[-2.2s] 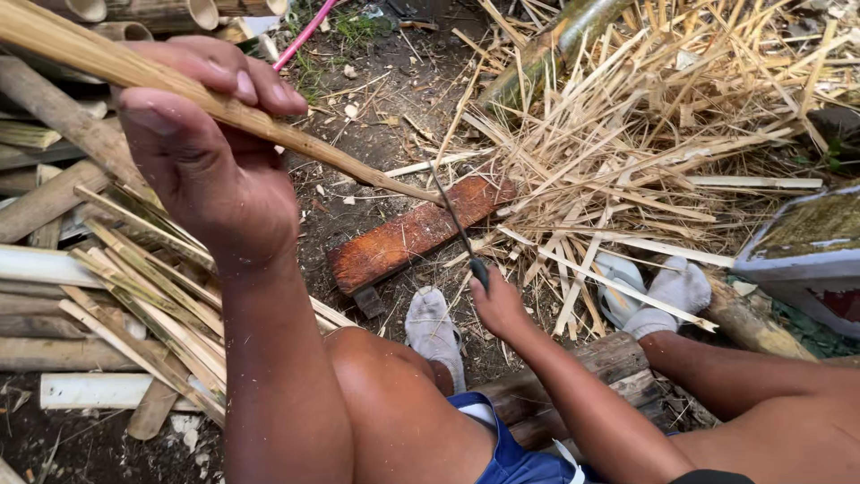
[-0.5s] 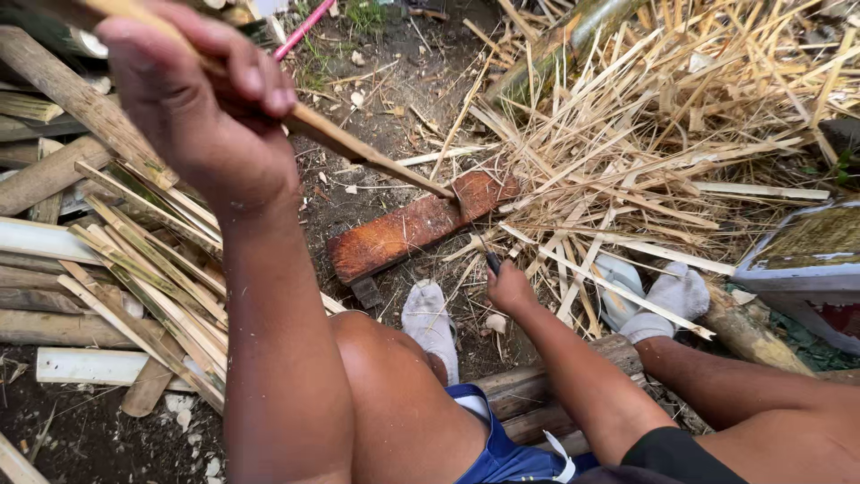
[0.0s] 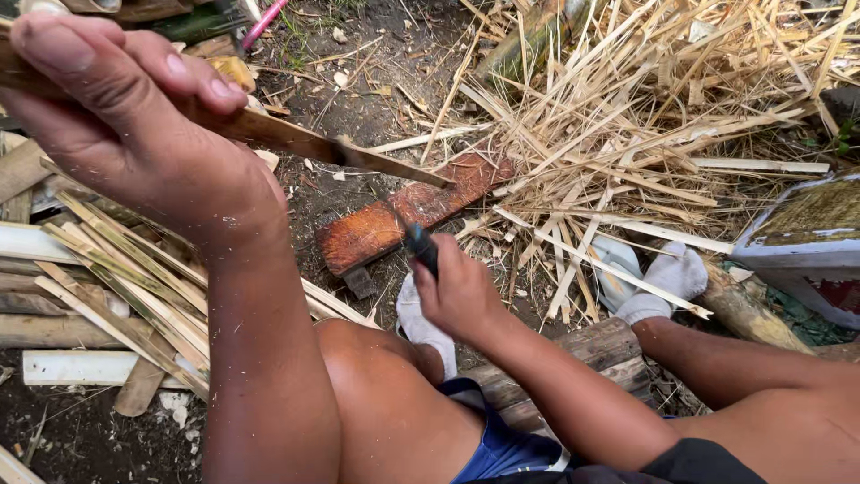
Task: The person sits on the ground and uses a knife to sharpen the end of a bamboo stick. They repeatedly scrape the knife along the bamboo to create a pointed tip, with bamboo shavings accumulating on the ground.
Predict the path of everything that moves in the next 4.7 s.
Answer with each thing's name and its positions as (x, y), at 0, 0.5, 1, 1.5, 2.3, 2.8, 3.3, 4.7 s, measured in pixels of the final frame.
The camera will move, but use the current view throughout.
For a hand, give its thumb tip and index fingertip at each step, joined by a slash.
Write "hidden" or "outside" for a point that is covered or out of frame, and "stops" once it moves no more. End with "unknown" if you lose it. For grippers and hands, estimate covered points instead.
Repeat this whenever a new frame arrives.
long split bamboo stick: (262, 130) (257, 150) (250, 151) (249, 153) (243, 143) (326, 166) hidden (379, 145)
long knife with dark handle: (383, 195) (449, 208) (419, 197) (458, 211) (470, 217) (450, 212) (505, 224) (441, 197)
left hand: (64, 64)/(134, 76) (51, 85)/(143, 125) (39, 94)/(149, 139) (39, 101)/(154, 155) (27, 61)/(129, 119) (119, 113)/(210, 153) unknown
right hand: (428, 263)/(442, 246) (462, 265)/(472, 264) (447, 247)/(456, 240) (466, 251)/(479, 245) (476, 271)/(491, 263) (490, 290)/(499, 246) (509, 301)/(527, 273) (476, 281)/(487, 260)

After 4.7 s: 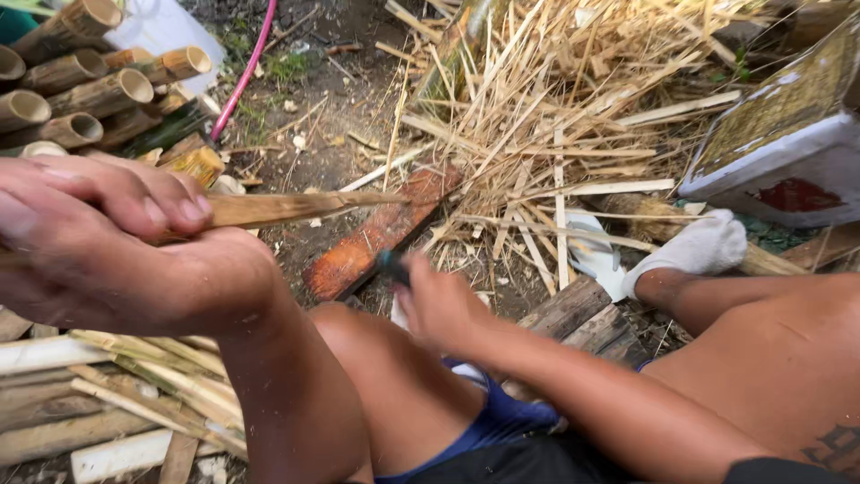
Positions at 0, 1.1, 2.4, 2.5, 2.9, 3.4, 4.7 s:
long split bamboo stick: (222, 211) (264, 130) (232, 187) (223, 187) (209, 196) (170, 189) (203, 183)
long knife with dark handle: (356, 231) (456, 249) (376, 198) (334, 202) (358, 208) (429, 224) (285, 208)
left hand: outside/(109, 219) (240, 111)/(226, 105) (72, 190)/(131, 192) (60, 192)/(118, 192) (28, 206)/(88, 204) (16, 216)/(75, 180) (52, 181)/(117, 186)
right hand: (408, 296)/(414, 275) (497, 276)/(505, 276) (402, 259)/(413, 244) (399, 269)/(404, 246) (407, 260)/(412, 245) (459, 278)/(468, 274) (382, 276)/(382, 258)

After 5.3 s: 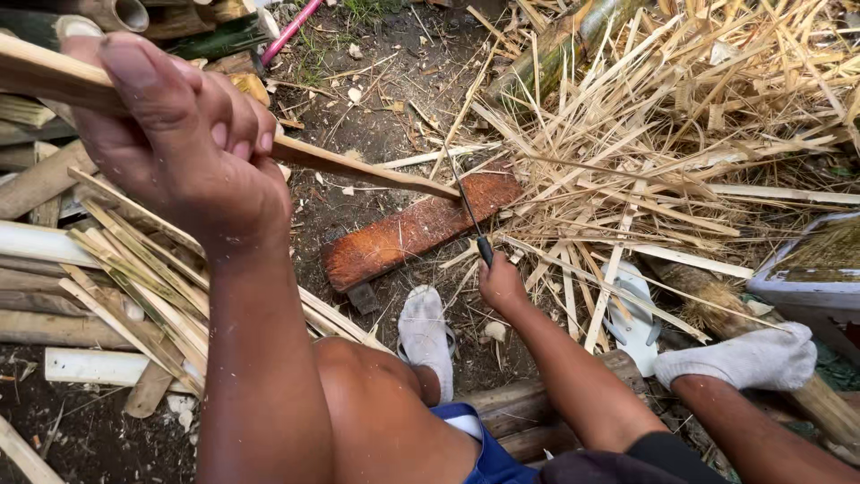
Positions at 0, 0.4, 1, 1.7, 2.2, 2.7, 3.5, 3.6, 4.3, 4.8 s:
long split bamboo stick: (275, 147) (299, 150) (276, 165) (249, 154) (269, 151) (239, 148) (258, 191) (258, 201) (297, 176) (280, 166)
long knife with dark handle: (465, 202) (406, 193) (400, 209) (467, 219) (424, 172) (477, 225) (382, 161) (337, 175) (418, 165) (429, 167)
left hand: (103, 59)/(183, 93) (125, 98)/(198, 127) (83, 128)/(173, 157) (86, 74)/(174, 111) (137, 62)/(180, 79) (76, 61)/(116, 65) (94, 155)/(188, 167) (74, 169)/(177, 167) (94, 128)/(182, 136) (66, 100)/(163, 141)
right hand: (481, 263)/(493, 259) (437, 279)/(449, 252) (452, 273)/(460, 258) (474, 265)/(485, 263) (449, 257)/(462, 249) (494, 290)/(507, 289) (447, 298)/(460, 277) (448, 304)/(462, 278) (453, 262)/(463, 262) (456, 245)/(468, 246)

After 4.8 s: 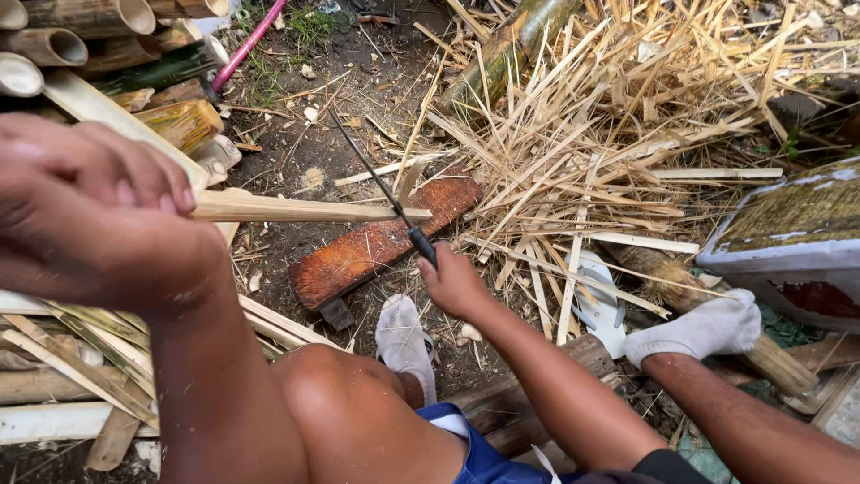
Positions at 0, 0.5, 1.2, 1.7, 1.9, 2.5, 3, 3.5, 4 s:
long split bamboo stick: (222, 206) (215, 220) (235, 208) (229, 211) (236, 205) (265, 191) (221, 189) (184, 191) (206, 191)
long knife with dark handle: (383, 188) (389, 200) (403, 217) (429, 226) (432, 221) (352, 224) (401, 191) (428, 233) (431, 228)
left hand: outside/(95, 193) outside/(104, 220) (27, 222)/(116, 232) (13, 222)/(103, 228) (9, 212)/(102, 217) (64, 181)/(161, 185) (1, 172)/(123, 173) outside/(89, 168) (2, 132)/(77, 184)
right hand: (418, 261)/(430, 261) (416, 267)/(429, 260) (427, 254)/(435, 247) (447, 267)/(457, 263) (451, 279)/(461, 275) (407, 304)/(419, 275) (427, 268)/(439, 264) (444, 286)/(454, 282) (443, 280)/(456, 276)

